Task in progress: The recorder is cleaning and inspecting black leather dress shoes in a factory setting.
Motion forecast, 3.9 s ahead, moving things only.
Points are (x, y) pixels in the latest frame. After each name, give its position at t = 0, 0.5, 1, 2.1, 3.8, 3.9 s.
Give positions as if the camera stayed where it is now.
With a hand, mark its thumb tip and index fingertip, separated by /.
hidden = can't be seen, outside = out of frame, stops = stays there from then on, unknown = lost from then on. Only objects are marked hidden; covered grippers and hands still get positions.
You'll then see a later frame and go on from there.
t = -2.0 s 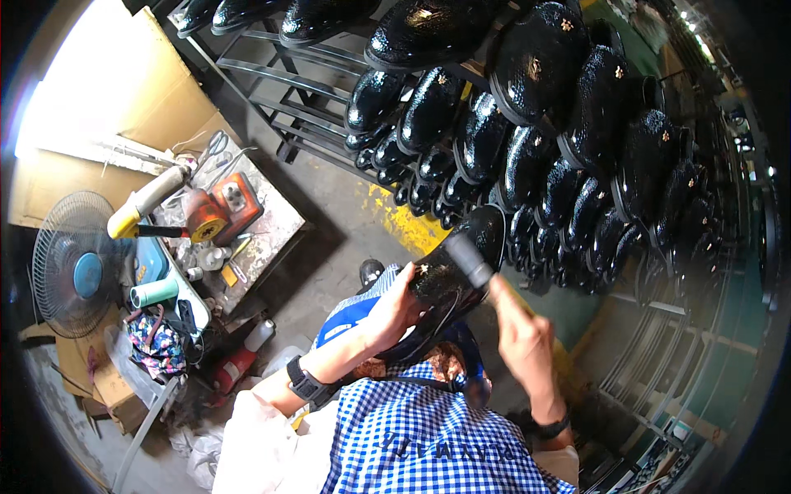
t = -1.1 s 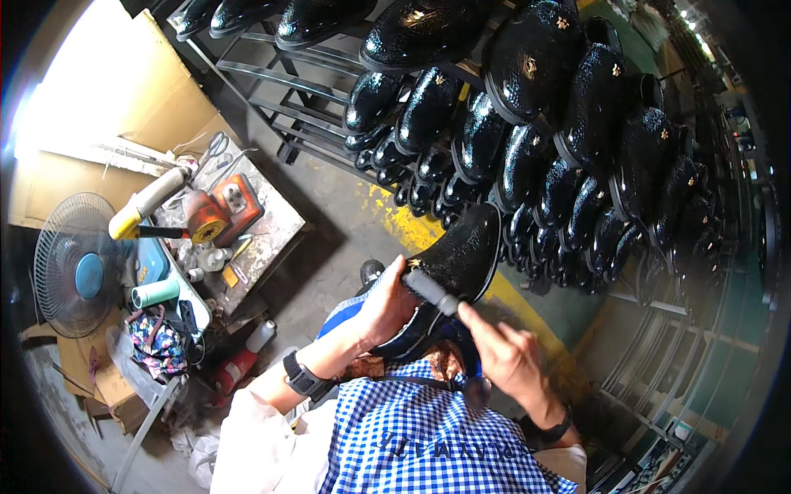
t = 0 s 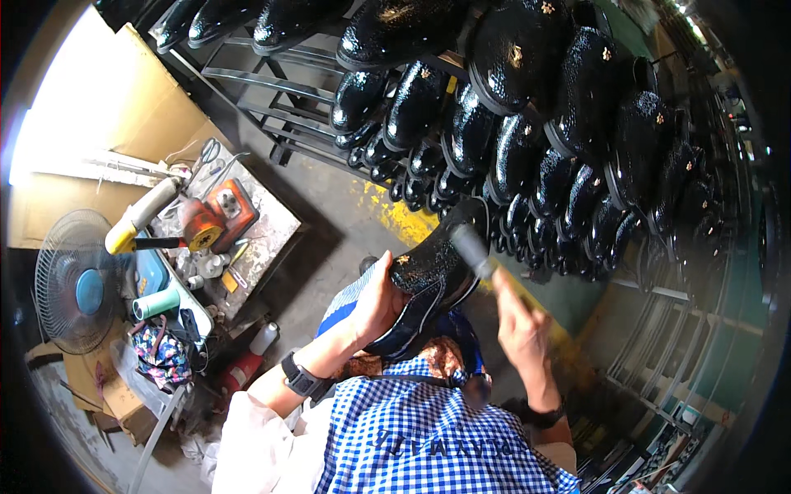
gray-tipped tool with wooden handle: (481, 263) (471, 252) (478, 256) (482, 252) (555, 298) (550, 298)
glossy black loafer with gold emblem: (429, 278) (428, 273) (418, 269) (423, 265) (439, 257) (442, 260)
left hand: (390, 250)/(427, 257) (393, 255)/(427, 260) (375, 247)/(412, 252) (379, 240)/(417, 248) (445, 310)/(448, 297) (447, 312)/(450, 299)
right hand: (498, 307)/(493, 284) (494, 291)/(487, 265) (492, 298)/(486, 274) (489, 295)/(486, 278) (529, 303)/(539, 287) (522, 308)/(535, 289)

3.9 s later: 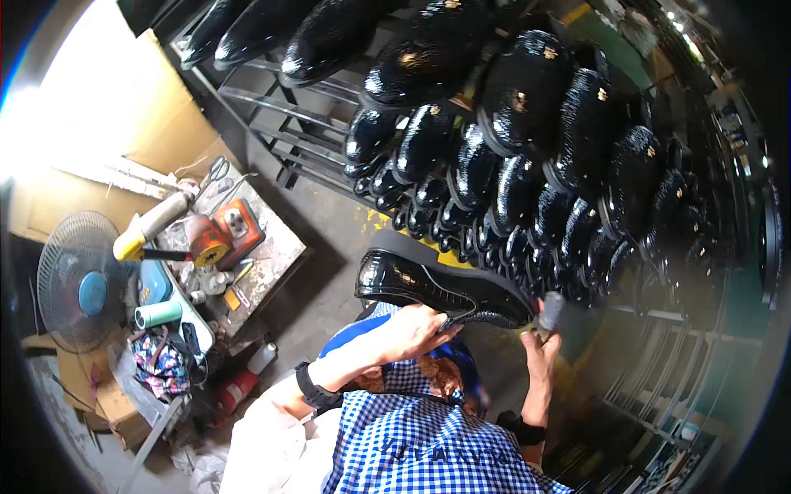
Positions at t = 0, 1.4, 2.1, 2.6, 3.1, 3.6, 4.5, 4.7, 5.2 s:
gray-tipped tool with wooden handle: (546, 322) (633, 333) (616, 345) (596, 359) (524, 274) (440, 290) (434, 298) (443, 291) (447, 285)
glossy black loafer with gold emblem: hidden hidden (619, 343) (536, 321) (413, 304) (385, 313) (398, 315) stops
left hand: (450, 335)/(453, 323) (425, 296)/(421, 297) (430, 294)/(427, 294) (517, 337)/(517, 302) (380, 278)/(406, 287) (356, 280)/(387, 286) (371, 278)/(402, 286) stops
right hand: (520, 332)/(532, 314) (638, 318)/(623, 318) (604, 380)/(597, 381) (569, 357)/(572, 355) (530, 295)/(513, 289) (461, 316)/(461, 295) (452, 329)/(453, 306) (458, 319)/(460, 293) (469, 313)/(470, 290)

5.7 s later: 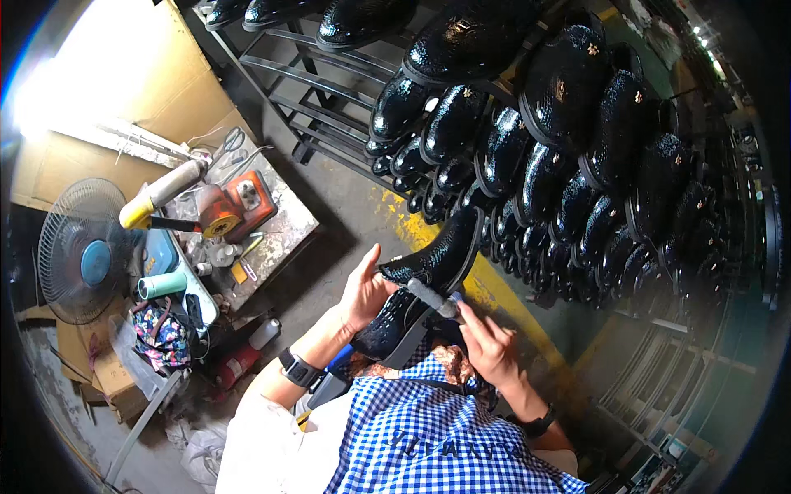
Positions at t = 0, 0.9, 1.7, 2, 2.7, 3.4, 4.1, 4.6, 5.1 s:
gray-tipped tool with wooden handle: (445, 308) (595, 292) (544, 313) (553, 334) (606, 391) (578, 341) (481, 306) (467, 312) (465, 290)
glossy black loafer with gold emblem: (420, 284) (442, 255) (464, 274) (487, 296) (627, 352) hidden hidden hidden hidden
glossy black loafer with gold emblem: (384, 146) (384, 146) (384, 146) (384, 146) (384, 146) (384, 146) (384, 146) (376, 149) (367, 152)
left hand: (372, 245)/(423, 269) (447, 307)/(456, 281) (453, 332)/(458, 322) (484, 340)/(481, 324) (426, 283)/(426, 279) (439, 306)/(438, 305) (356, 198)/(356, 189) (406, 126)/(397, 119) (358, 141)/(358, 151)
right hand: (468, 324)/(467, 301) (578, 287)/(574, 291) (515, 339)/(528, 312) (521, 355)/(531, 330) (613, 375)/(607, 376) (573, 330)/(567, 338) (463, 305)/(463, 309) (452, 316)/(452, 323) (453, 295)/(453, 297)

